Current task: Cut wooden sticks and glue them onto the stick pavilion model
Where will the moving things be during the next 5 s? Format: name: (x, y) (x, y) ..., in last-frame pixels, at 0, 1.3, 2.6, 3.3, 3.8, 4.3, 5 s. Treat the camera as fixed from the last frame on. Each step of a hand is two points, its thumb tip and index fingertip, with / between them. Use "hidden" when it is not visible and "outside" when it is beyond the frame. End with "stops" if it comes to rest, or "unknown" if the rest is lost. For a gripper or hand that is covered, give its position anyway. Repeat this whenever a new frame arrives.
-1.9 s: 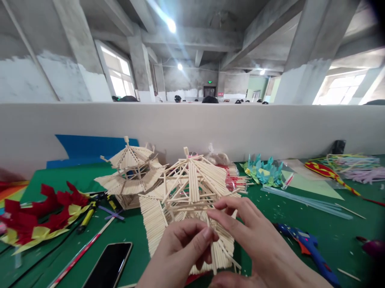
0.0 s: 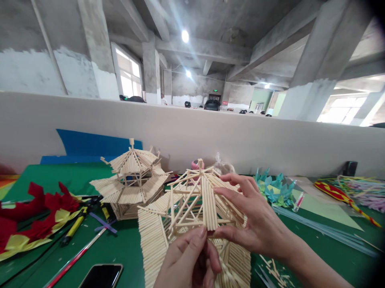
right hand: (216, 234)/(214, 192) (220, 230)/(214, 200) (219, 229)/(215, 199) (229, 217)/(221, 204) (230, 210)/(220, 213) (225, 213)/(221, 223) (221, 212)/(218, 218)

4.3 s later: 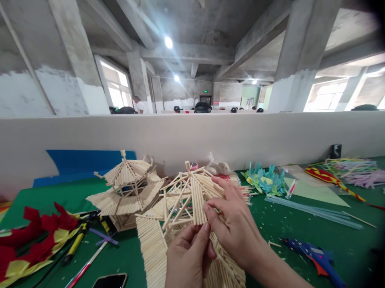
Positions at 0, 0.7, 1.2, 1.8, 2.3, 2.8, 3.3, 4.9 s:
right hand: (211, 208)/(208, 218) (209, 208)/(206, 214) (209, 207)/(205, 211) (209, 206)/(205, 209) (209, 208)/(204, 209) (209, 206)/(203, 207) stops

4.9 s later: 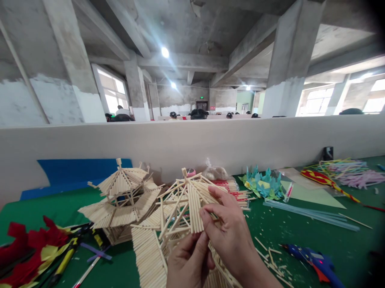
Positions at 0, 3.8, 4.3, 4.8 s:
left hand: (214, 236)/(213, 241) outside unknown
right hand: (206, 214)/(200, 212) outside outside (244, 264)/(240, 270)

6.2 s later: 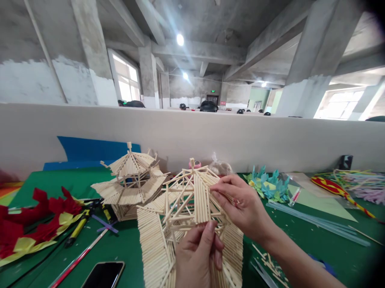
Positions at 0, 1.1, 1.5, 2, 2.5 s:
right hand: (216, 194)/(208, 190) (217, 200)/(207, 195) stops

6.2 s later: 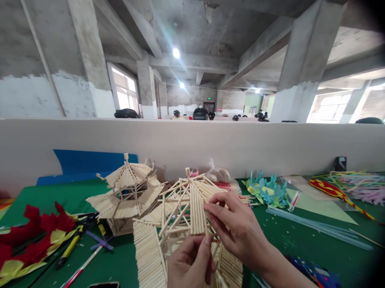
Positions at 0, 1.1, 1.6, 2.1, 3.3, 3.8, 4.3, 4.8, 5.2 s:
short wooden stick: (205, 218) (205, 218) (205, 218) (205, 218) (206, 218) (227, 258) outside outside outside
right hand: (213, 217)/(203, 209) (212, 216)/(203, 209) (212, 217)/(203, 209) (212, 216)/(202, 208) (212, 216)/(202, 209) (237, 225)/(227, 216) outside outside outside

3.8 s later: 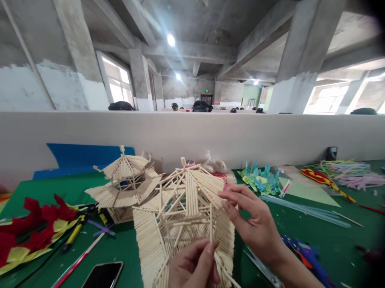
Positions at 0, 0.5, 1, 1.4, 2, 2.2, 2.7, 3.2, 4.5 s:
short wooden stick: (217, 234) (242, 280) outside outside outside outside outside outside outside
red and yellow scissors: (265, 270) (265, 270) (265, 270) (265, 270) (265, 270) (265, 270) (265, 270) outside outside
right hand: (226, 206)/(218, 199) (257, 265)/(244, 259) outside outside outside outside outside outside/(277, 268) outside

